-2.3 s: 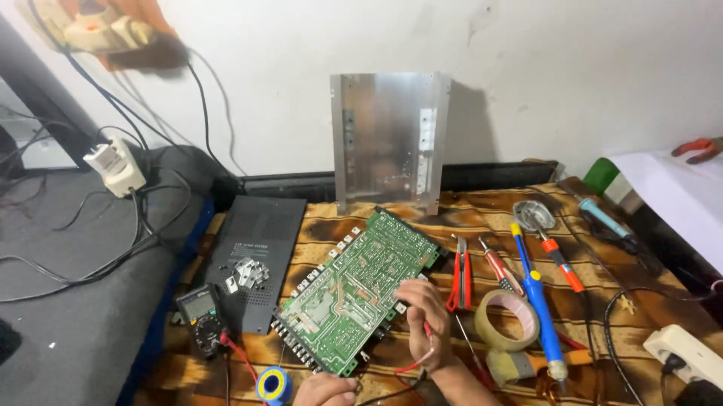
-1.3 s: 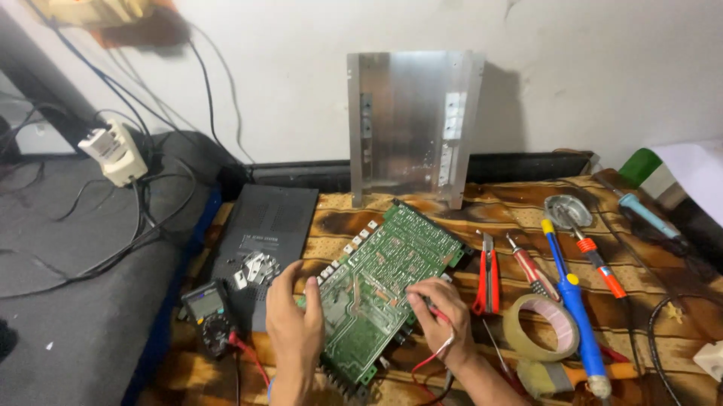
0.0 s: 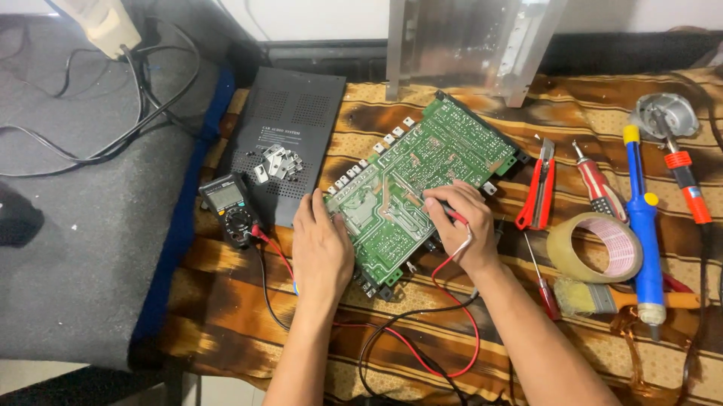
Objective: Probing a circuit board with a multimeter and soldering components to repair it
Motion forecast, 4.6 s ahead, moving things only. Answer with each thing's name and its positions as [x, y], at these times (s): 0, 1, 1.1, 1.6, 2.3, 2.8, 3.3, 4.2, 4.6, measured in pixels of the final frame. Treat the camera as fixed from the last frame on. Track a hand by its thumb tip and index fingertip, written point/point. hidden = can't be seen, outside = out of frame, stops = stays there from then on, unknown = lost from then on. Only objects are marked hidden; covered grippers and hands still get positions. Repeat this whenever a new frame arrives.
red multimeter probe: [451, 212] [453, 219] [455, 221] [456, 224] [473, 230] [477, 230] [485, 228] [493, 232] [489, 232]

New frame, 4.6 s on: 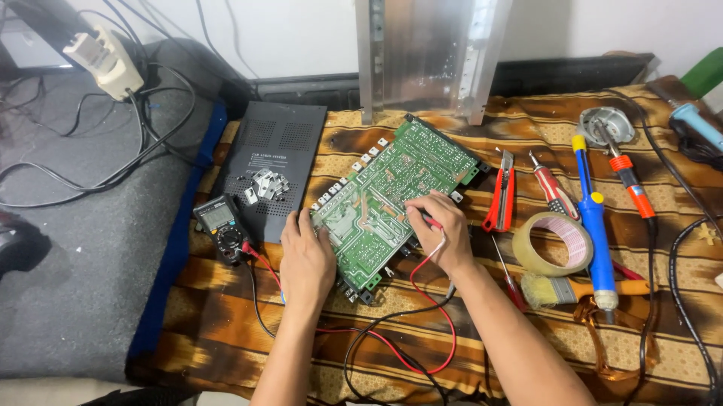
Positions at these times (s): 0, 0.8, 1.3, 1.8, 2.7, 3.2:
red multimeter probe: [430, 220] [543, 193] [596, 274] stops
right hand: [410, 207]/[404, 206] [448, 185]/[446, 181] [519, 217]/[498, 204] [602, 253]/[593, 240] [488, 295]/[476, 286] [483, 297]/[476, 291]

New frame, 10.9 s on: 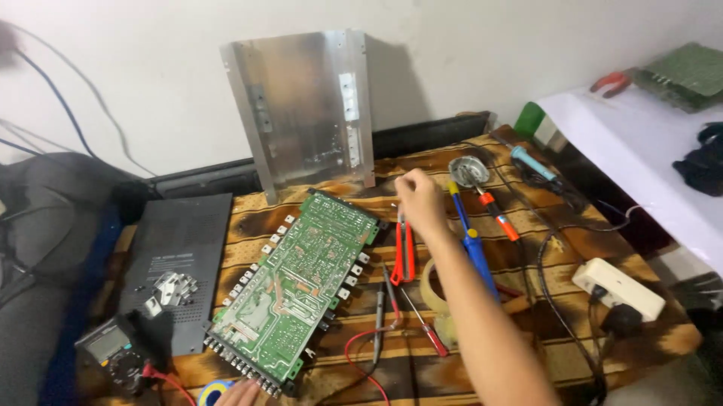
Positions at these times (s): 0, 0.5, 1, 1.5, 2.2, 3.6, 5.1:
red utility knife: [403, 250] [403, 250] [403, 250] [403, 250] [392, 243] [189, 403] outside
small electronic component: hidden [362, 253] [366, 254] [367, 240] [330, 257] [281, 362] hidden
left hand: [256, 403]/[259, 383] [358, 254]/[364, 238] [362, 260]/[361, 263] [366, 254]/[363, 243] [331, 254]/[336, 254] [278, 366]/[277, 366] [252, 385]/[253, 390]
right hand: [400, 181]/[397, 191] [361, 250]/[368, 259] [369, 249]/[367, 243] [373, 242]/[372, 237] [391, 246]/[403, 224] [280, 347]/[269, 336] [277, 358]/[271, 356]

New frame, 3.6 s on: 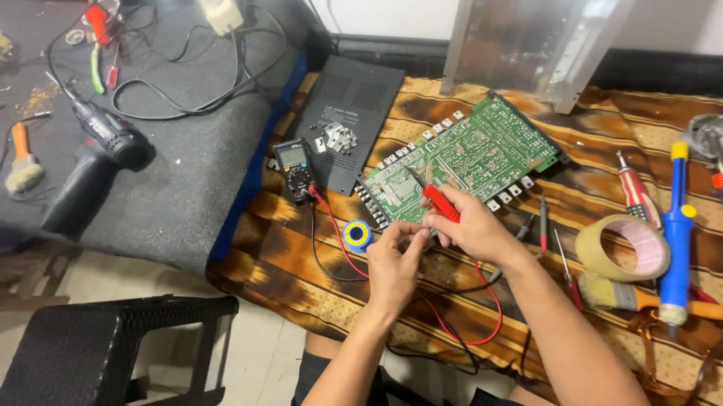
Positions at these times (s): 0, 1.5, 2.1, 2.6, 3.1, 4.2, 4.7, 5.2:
red utility knife: [438, 201] [505, 240] [494, 245] [499, 247] [504, 245] [499, 236] [500, 231] [501, 229]
left hand: [426, 233]/[425, 233] [393, 238]/[392, 243] [391, 239]/[390, 242] [391, 240]/[391, 240] [393, 241]/[393, 241] stops
right hand: [427, 220]/[421, 207] [423, 228]/[415, 224] [404, 233]/[405, 231] [406, 230]/[406, 229] [406, 229]/[407, 229] [409, 230]/[400, 231] stops

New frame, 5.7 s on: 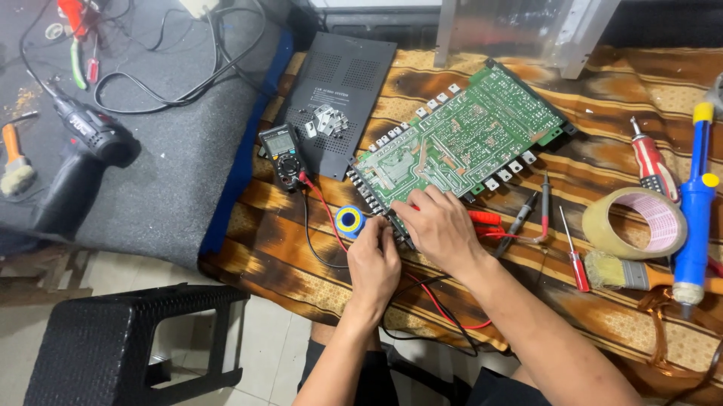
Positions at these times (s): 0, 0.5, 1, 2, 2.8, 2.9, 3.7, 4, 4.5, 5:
left hand: [388, 230]/[391, 227] [399, 244]/[402, 241] [387, 230]/[389, 228] [390, 231]/[393, 229] [389, 238]/[393, 238] stops

